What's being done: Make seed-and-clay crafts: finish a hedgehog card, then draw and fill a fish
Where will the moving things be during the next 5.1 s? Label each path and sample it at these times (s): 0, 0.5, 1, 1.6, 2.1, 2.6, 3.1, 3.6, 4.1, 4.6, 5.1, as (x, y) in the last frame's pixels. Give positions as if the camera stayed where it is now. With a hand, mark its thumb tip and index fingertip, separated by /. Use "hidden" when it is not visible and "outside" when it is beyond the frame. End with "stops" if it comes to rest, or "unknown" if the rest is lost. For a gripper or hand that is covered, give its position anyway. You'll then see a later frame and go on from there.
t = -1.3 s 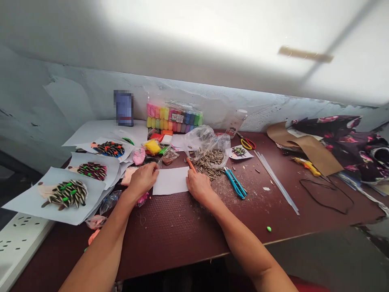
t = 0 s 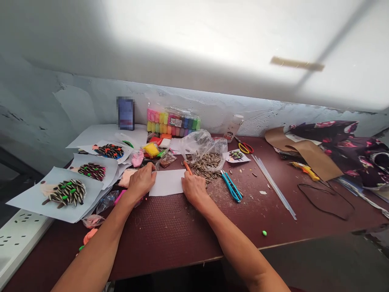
right hand: (185, 177)/(185, 178) (179, 180)/(181, 184) (179, 181)/(179, 184) (177, 183)/(178, 185) (177, 184)/(178, 186) (177, 184)/(178, 187) (177, 184)/(176, 185) stops

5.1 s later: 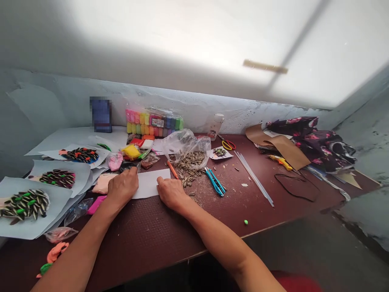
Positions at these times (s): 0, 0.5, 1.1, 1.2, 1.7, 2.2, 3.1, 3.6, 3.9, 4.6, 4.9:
small white paper sheet: (150, 183) (150, 183) (150, 183) (150, 183) (150, 183) (150, 183) (164, 197) (161, 202) (159, 202) (154, 209) (155, 209)
left hand: (135, 173)/(135, 175) (135, 174)/(135, 174) (134, 173)/(134, 173) (135, 173)/(134, 173) (134, 173)/(135, 174) (141, 174)/(143, 175) (161, 192)/(162, 181) (155, 192)/(160, 186) (155, 191)/(160, 185) (134, 190)/(144, 185) (134, 193)/(141, 189)
right hand: (161, 185)/(159, 184) (160, 184)/(159, 183) (160, 180)/(162, 180) (157, 182)/(161, 180) (160, 180)/(163, 182) (174, 170)/(177, 168) (164, 182)/(165, 182) (165, 187)/(165, 186) (165, 187)/(165, 185) (163, 194)/(164, 191) (163, 193)/(164, 191)

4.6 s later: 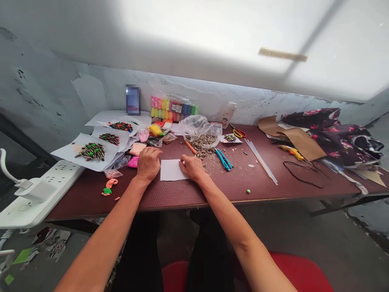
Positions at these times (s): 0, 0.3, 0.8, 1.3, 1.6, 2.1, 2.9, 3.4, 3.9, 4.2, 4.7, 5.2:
bag of brown clay: (169, 138) (169, 138) (169, 138) (169, 138) (169, 138) (167, 139) (163, 145) (161, 142) stops
left hand: (159, 155)/(165, 154) (158, 158)/(162, 158) (159, 159)/(163, 157) (161, 152)/(164, 151) (171, 147)/(172, 143) (161, 143)/(165, 142) (159, 147)/(166, 146) (152, 146)/(155, 138) (152, 147)/(154, 139) (153, 144)/(155, 136) (164, 154)/(168, 154) (166, 157)/(169, 159)
right hand: (180, 162)/(180, 162) (180, 162)/(181, 162) (184, 157)/(186, 160) (184, 158)/(185, 160) (184, 157)/(186, 160) (184, 157)/(186, 160) (184, 157)/(186, 160) (184, 157)/(186, 160) (184, 157)/(186, 160) (184, 157)/(186, 160) (194, 150)/(193, 151) (194, 148)/(194, 152)

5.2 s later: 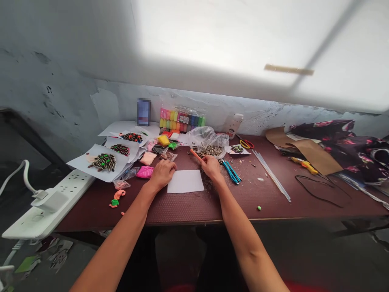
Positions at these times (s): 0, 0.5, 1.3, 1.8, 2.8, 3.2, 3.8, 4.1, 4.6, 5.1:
small white paper sheet: (185, 182) (185, 182) (185, 182) (185, 182) (196, 180) (190, 181) (188, 178) (188, 178) (185, 178) (185, 178)
orange marker pen: (197, 157) (206, 153) (205, 158) (210, 159) (208, 159) (213, 157) (205, 159) (198, 163) (190, 167) (187, 169)
left hand: (172, 168)/(175, 170) (172, 168)/(175, 168) (172, 168)/(174, 170) (173, 168)/(175, 168) (183, 176)/(180, 177) (173, 173)/(174, 174) (173, 167)/(175, 169) stops
right hand: (200, 159)/(200, 163) (197, 161)/(198, 160) (195, 158)/(194, 160) (202, 155)/(200, 158) (199, 154)/(198, 157) (204, 151)/(203, 156) (195, 156)/(194, 159) (189, 163)/(190, 165) (182, 167)/(185, 171) (180, 168)/(181, 173)

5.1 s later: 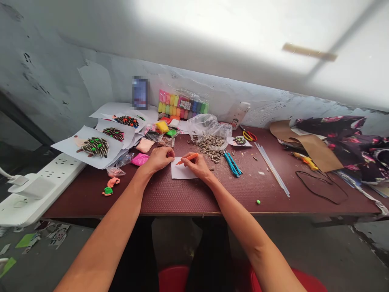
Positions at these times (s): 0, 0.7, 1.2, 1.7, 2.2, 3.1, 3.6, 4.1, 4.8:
orange marker pen: (187, 159) (187, 158) (185, 158) (185, 159) (185, 159) (187, 159) (190, 157) (196, 155) (202, 154)
left hand: (172, 158)/(174, 158) (173, 161)/(174, 160) (174, 161)/(174, 160) (173, 161)/(174, 160) (174, 162)/(174, 160) (173, 166)/(174, 159) stops
right hand: (180, 158)/(181, 164) (180, 157)/(180, 163) (178, 158)/(177, 163) (179, 158)/(177, 164) (179, 159)/(177, 163) (179, 159)/(178, 163) (185, 158)/(182, 162) (191, 156)/(188, 159) (198, 155)/(193, 159)

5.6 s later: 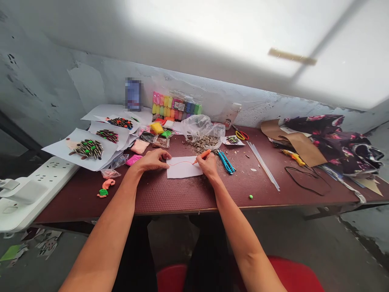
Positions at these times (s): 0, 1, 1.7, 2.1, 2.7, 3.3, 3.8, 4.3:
orange marker pen: (203, 155) (203, 156) (199, 156) (187, 160) (181, 157) stops
right hand: (198, 158)/(194, 161) (198, 159)/(196, 163) (194, 157)/(192, 162) (181, 160)/(178, 164) (175, 157)/(172, 163) stops

